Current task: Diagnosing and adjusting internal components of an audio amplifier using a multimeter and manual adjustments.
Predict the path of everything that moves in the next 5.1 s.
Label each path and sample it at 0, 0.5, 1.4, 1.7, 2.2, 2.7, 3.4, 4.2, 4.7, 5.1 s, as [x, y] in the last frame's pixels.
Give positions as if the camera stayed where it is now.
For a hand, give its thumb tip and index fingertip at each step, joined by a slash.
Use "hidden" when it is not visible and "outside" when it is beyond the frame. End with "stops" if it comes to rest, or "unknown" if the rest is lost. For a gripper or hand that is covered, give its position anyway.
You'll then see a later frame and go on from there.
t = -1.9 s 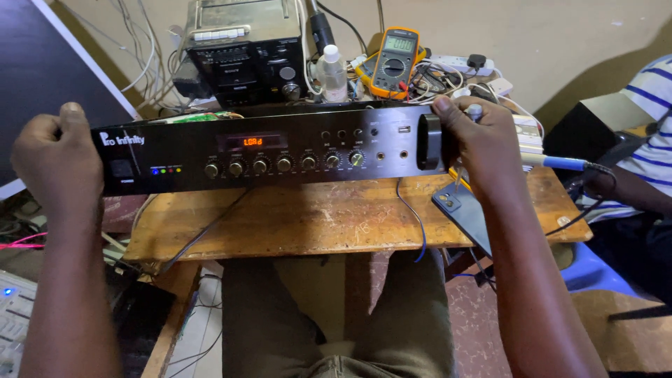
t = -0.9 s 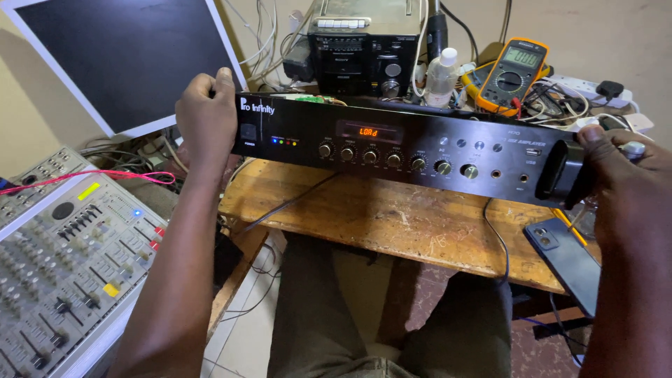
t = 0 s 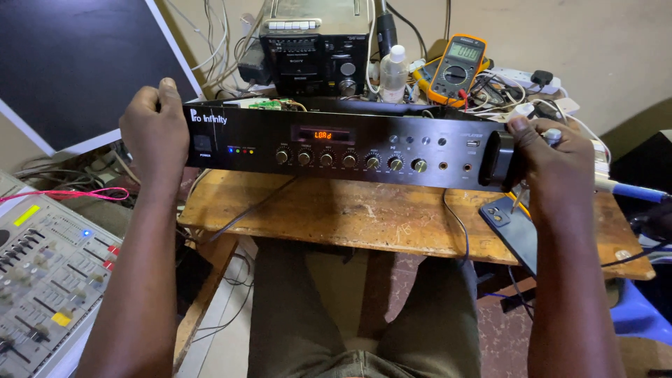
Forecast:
black open-top audio amplifier: [344, 145] [339, 159] [336, 182] [338, 181] [340, 179] [339, 177] [339, 185] [345, 177] stops
clear-handled tester screwdriver: [552, 136] [539, 179] [502, 271] [498, 274] [518, 275] [496, 251] [493, 246] [489, 241] [490, 246] [490, 248]
left hand: [164, 80]/[160, 122] [163, 123]/[171, 156] [192, 217]/[206, 218] [193, 220]/[207, 220] [198, 217]/[209, 222] [200, 213]/[206, 239] [211, 199]/[213, 192] [373, 141]/[381, 143] [378, 141]/[393, 140] [381, 145]/[391, 138]
right hand: [513, 115]/[526, 158] [505, 162]/[501, 182] [478, 253]/[472, 257] [480, 255]/[471, 259] [496, 252]/[469, 259] [477, 222]/[467, 231] unknown

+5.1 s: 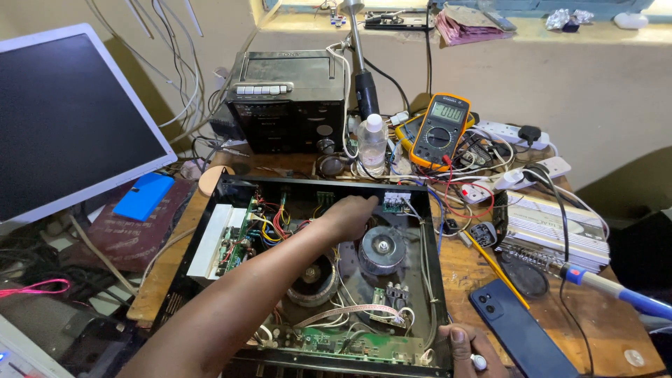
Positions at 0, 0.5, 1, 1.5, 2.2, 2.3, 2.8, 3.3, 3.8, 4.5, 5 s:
clear-handled tester screwdriver: [478, 362] [478, 362] [478, 363] [475, 361] [474, 361] [476, 362] [468, 350] [414, 312] [417, 321] [427, 324] [453, 324]
left hand: [357, 221]/[368, 213] [358, 226]/[363, 219] [360, 224]/[356, 226] [362, 223]/[361, 222] [362, 223]/[368, 233] [373, 258]/[375, 271] [371, 298]/[362, 309] [373, 298]/[374, 305] [367, 304]/[370, 311] [372, 303]/[377, 307] [389, 309]/[392, 306]
right hand: [455, 326]/[442, 331] [452, 325]/[440, 331] [453, 325]/[439, 332] [453, 326]/[439, 329] [454, 327]/[439, 336] [458, 330]/[442, 336] [442, 324]/[438, 319] [398, 319]/[393, 291] [409, 332]/[395, 320] [400, 315]/[397, 303] [442, 318]/[449, 296]

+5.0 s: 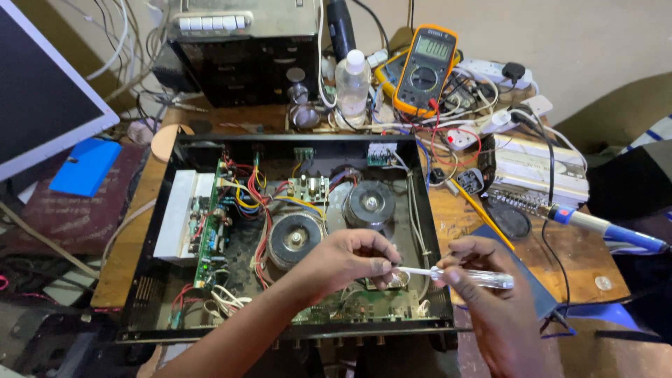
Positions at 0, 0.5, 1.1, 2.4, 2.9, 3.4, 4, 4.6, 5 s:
clear-handled tester screwdriver: [462, 276] [466, 270] [466, 275] [452, 284] [413, 282] [408, 279] [404, 277] [404, 277] [400, 272]
left hand: [392, 266]/[394, 263] [392, 267]/[394, 263] [394, 274]/[394, 268] [370, 283]/[388, 243] [365, 282]/[390, 242] [365, 283]/[391, 244] [364, 280]/[390, 243] stops
right hand: [451, 271]/[456, 247] [459, 267]/[475, 245] [460, 278]/[484, 240] [431, 291]/[461, 250] [400, 291]/[405, 256] [394, 289]/[397, 254] [391, 287]/[392, 253] [391, 286]/[391, 255] [390, 281]/[391, 270]

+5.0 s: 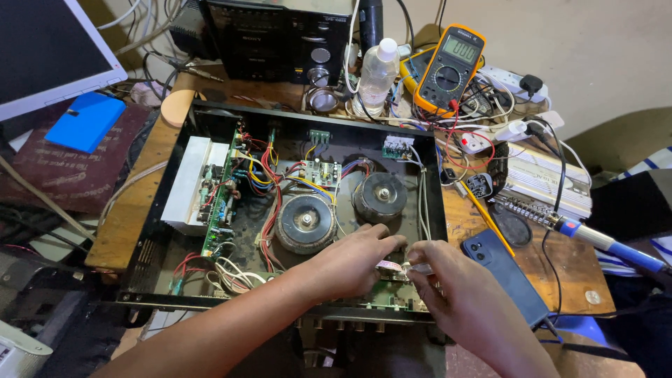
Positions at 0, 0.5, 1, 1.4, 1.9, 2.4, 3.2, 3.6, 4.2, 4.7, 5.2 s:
clear-handled tester screwdriver: [420, 269] [416, 262] [421, 262] [422, 263] [419, 267] [416, 277] [409, 265] [421, 262] [415, 259] [421, 260] [409, 257]
right hand: [410, 277]/[411, 265] [404, 264]/[409, 265] [406, 268]/[414, 262] [406, 270]/[415, 265] [404, 270]/[422, 276] [409, 285]/[418, 277] [404, 273]/[399, 258] [414, 270]/[412, 256] [403, 263]/[405, 244] [411, 267]/[409, 248] [399, 265]/[404, 254]

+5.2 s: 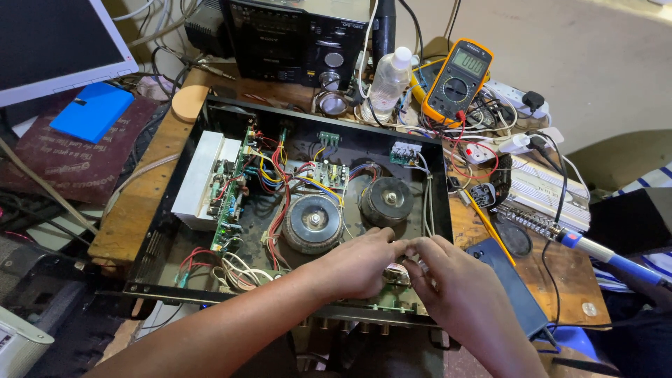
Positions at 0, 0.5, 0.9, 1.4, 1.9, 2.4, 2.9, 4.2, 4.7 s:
clear-handled tester screwdriver: [418, 260] [406, 258] [413, 260] [415, 259] [417, 264] [419, 265] [422, 270] [428, 271] [426, 276]
left hand: [377, 273]/[406, 253] [378, 270]/[394, 262] [378, 272]/[396, 262] [377, 273]/[399, 262] [379, 276]/[413, 245] [395, 258]/[410, 241] [380, 249]/[395, 238] [381, 252]/[392, 249] [379, 256]/[402, 242]
right hand: [408, 268]/[413, 258] [402, 270]/[398, 248] [411, 277]/[401, 250] [412, 275]/[401, 254] [418, 282]/[407, 260] [416, 277]/[413, 257] [425, 282]/[416, 261] [426, 284]/[417, 266] [438, 302]/[416, 278]

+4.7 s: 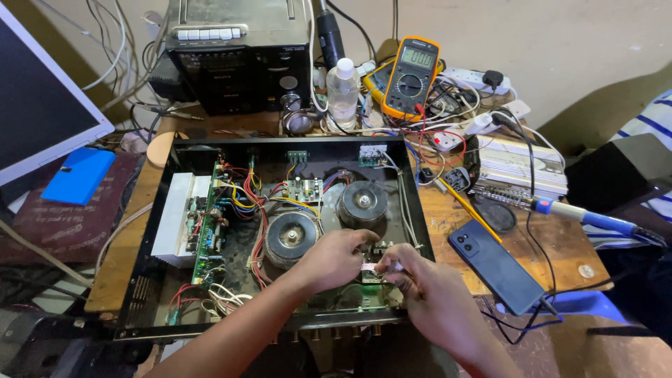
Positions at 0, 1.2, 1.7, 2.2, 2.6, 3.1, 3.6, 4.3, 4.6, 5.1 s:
clear-handled tester screwdriver: [395, 267] outside outside outside outside outside outside outside outside outside
left hand: [354, 257]/[377, 239] [281, 371]/[284, 330] outside/[277, 343] outside/[273, 338] outside/[262, 353] outside/[263, 357] outside [283, 359]/[293, 346] [269, 353]/[282, 356] [269, 361]/[274, 364]
right hand: [412, 289]/[385, 271] outside outside outside outside outside outside stops

